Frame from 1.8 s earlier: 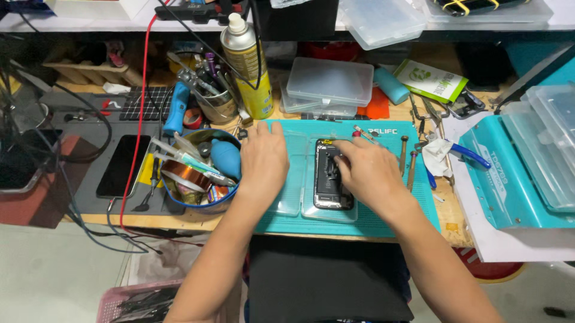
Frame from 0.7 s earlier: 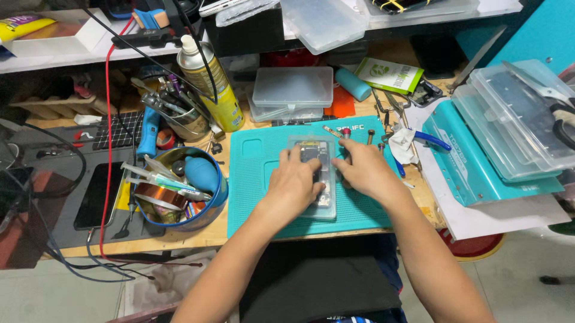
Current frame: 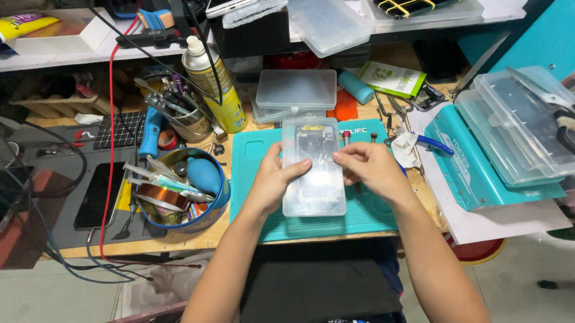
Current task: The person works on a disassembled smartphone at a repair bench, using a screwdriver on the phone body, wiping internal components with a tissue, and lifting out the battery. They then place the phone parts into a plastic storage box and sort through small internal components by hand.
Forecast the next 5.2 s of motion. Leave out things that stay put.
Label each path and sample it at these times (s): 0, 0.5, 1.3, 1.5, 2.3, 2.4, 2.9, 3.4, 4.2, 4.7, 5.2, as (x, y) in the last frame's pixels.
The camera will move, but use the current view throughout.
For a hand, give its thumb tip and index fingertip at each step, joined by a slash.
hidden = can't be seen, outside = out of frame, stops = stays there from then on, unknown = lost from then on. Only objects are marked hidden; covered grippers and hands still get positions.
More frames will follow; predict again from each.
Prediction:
clear plastic box with phone screen: (314, 167) (312, 153) (402, 80) (412, 61) hidden hidden hidden hidden hidden hidden hidden
clear plastic box with dark phone parts: (296, 89) (296, 89) (296, 89) (296, 89) (296, 89) (296, 89) (297, 96) (303, 95) (310, 89) (340, 71) (376, 51)
left hand: (309, 161)/(299, 143) (306, 144)/(304, 133) (362, 112)/(351, 90) (332, 111)/(326, 91) (297, 119)/(302, 99) (297, 120)/(301, 102) (296, 123)/(296, 103) (298, 128)/(303, 108) (263, 120)/(258, 89) (303, 119)/(301, 102) (304, 117)/(301, 100)
right hand: (337, 155)/(336, 152) (349, 133)/(331, 139) (421, 89)/(411, 97) (425, 47)/(418, 63) (379, 59)/(372, 62) (358, 77)/(357, 84) (337, 102)/(331, 111) (340, 109)/(335, 118) (355, 91)/(352, 101) (326, 39)/(341, 20) (346, 61)/(371, 37)

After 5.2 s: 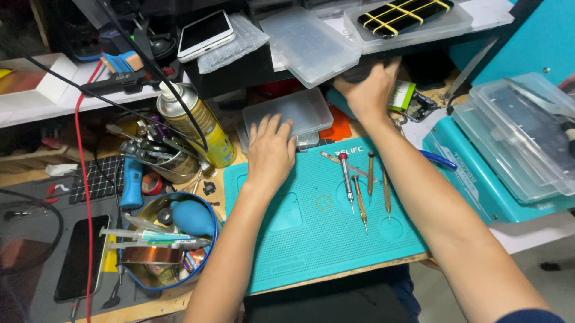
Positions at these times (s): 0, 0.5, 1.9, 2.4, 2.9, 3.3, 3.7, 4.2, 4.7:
clear plastic box with dark phone parts: (364, 69) (363, 145) (361, 156) (301, 145) (338, 138) (369, 146) (374, 138) (405, 65) hidden
clear plastic box with dark phone panel: (289, 114) hidden (300, 173) (308, 147) (335, 145) (358, 152) (361, 143) hidden hidden
left hand: (295, 138)/(289, 120) (331, 141)/(352, 138) (287, 183)/(292, 163) (308, 150)/(300, 137) (329, 140)/(327, 135) (346, 146)/(349, 144) (348, 138)/(343, 133) (318, 81)/(317, 74) (325, 66)/(329, 58)
right hand: (331, 76)/(354, 50) (357, 183)/(390, 143) (411, 150)/(397, 134) (359, 158)/(357, 133) (382, 151)/(365, 142) (411, 159)/(387, 147) (408, 154)/(388, 144) (412, 44)/(400, 54) (367, 45)/(370, 33)

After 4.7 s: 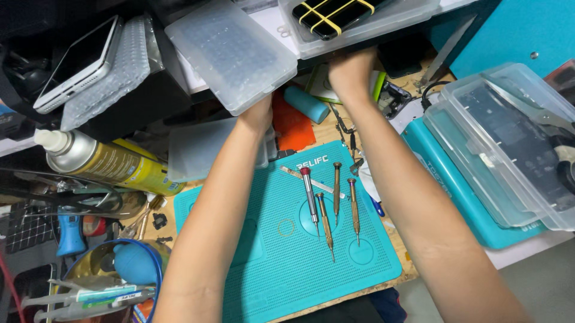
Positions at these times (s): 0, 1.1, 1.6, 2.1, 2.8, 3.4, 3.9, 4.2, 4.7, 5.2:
clear plastic box with battery and small components: hidden hidden (336, 83) (271, 139) (244, 137) (327, 107) (316, 141) (311, 190) (276, 229) (258, 214)
stacked pair of clear plastic parts boxes: hidden hidden (339, 122) (269, 187) (221, 188) (208, 156) (199, 138) (204, 134) stops
black L-shaped phone battery: hidden hidden hidden hidden hidden hidden hidden (285, 204) (261, 243) (254, 232)
left hand: (282, 59)/(285, 48) (281, 52)/(277, 32) (298, 76)/(313, 77) (257, 160)/(262, 140) (217, 166)/(214, 149) (202, 160)/(206, 142) (233, 152)/(236, 141) (208, 146)/(229, 139) (270, 279)/(235, 208) (267, 256)/(214, 206)
right hand: (329, 28)/(331, 13) (312, 19)/(306, 24) (363, 82)/(352, 87) (323, 142)/(309, 142) (293, 123)/(291, 135) (380, 109)/(365, 114) (375, 136)/(357, 138) (357, 151)/(342, 160) (298, 163)/(290, 181) (275, 223)/(283, 244)

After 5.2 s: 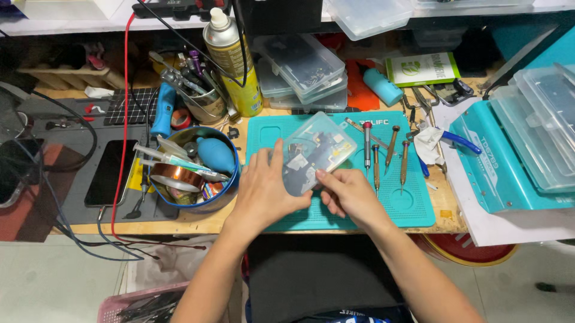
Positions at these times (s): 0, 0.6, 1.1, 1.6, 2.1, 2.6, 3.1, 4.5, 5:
clear plastic box with battery and small components: (314, 153) (318, 171) (313, 186) (307, 192) stops
black L-shaped phone battery: (301, 172) (300, 182) (294, 201) (294, 201) (299, 203) (300, 201) (314, 173) (340, 139) (351, 144)
left hand: (308, 195)/(276, 138) (302, 211)/(282, 153) (294, 184)/(292, 144) (267, 127)/(268, 114) (278, 209)/(277, 190) (286, 216)/(280, 191) (287, 176)/(289, 151) (291, 192)/(281, 173) (293, 198)/(288, 171)
right hand: (320, 171)/(320, 193) (349, 182)/(349, 186) (358, 197)/(352, 191) (350, 210)/(351, 204) (318, 210)/(307, 176) (317, 211)/(313, 178) (346, 175)/(344, 168) (366, 137)/(364, 132) (381, 147)/(378, 142)

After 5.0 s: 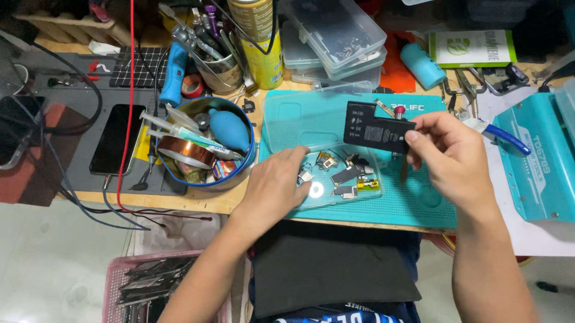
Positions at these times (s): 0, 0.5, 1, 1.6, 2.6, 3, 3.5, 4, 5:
black L-shaped phone battery: (377, 129) (320, 171) (305, 193) hidden hidden hidden hidden (324, 186) (324, 186)
small phone camera module: hidden (287, 156) (304, 157) (342, 159) (353, 167) (352, 168) (348, 165) (349, 153) (350, 157)
left hand: (307, 182)/(305, 153) (298, 172)/(287, 134) (309, 174)/(302, 140) (352, 161)/(354, 149) (341, 180)/(338, 170) (341, 188)/(335, 177) (348, 181)/(337, 164) (342, 163)/(348, 141) (344, 168)/(342, 142)
right hand: (411, 136)/(409, 130) (345, 171)/(336, 155) (326, 184)/(329, 173) (412, 140)/(413, 129) (369, 167)/(369, 155) (362, 175)/(366, 163) (363, 164)/(364, 158) (358, 161)/(361, 149) (363, 176)/(360, 170)

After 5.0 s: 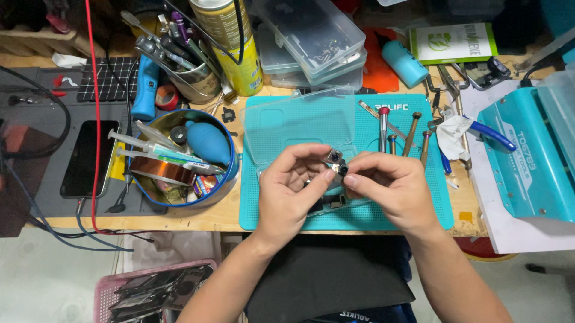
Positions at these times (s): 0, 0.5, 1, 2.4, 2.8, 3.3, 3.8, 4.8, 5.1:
small phone camera module: (336, 162) (334, 166) (333, 162) (338, 173) (330, 168) (337, 168) (334, 168) (321, 160) (323, 162)
left hand: (330, 175)/(327, 148) (328, 175)/(325, 152) (323, 168)/(315, 147) (340, 183)/(334, 162) (333, 172)/(325, 160) (334, 173)/(333, 156) (329, 171)/(326, 155) (303, 165)/(308, 144) (308, 166)/(304, 146)
right hand: (351, 181)/(348, 174) (353, 180)/(352, 154) (351, 168)/(356, 163) (357, 173)/(351, 182) (354, 164)/(349, 154) (345, 169)/(344, 163) (349, 164)/(347, 161) (341, 173)/(341, 152) (343, 172)/(346, 166)

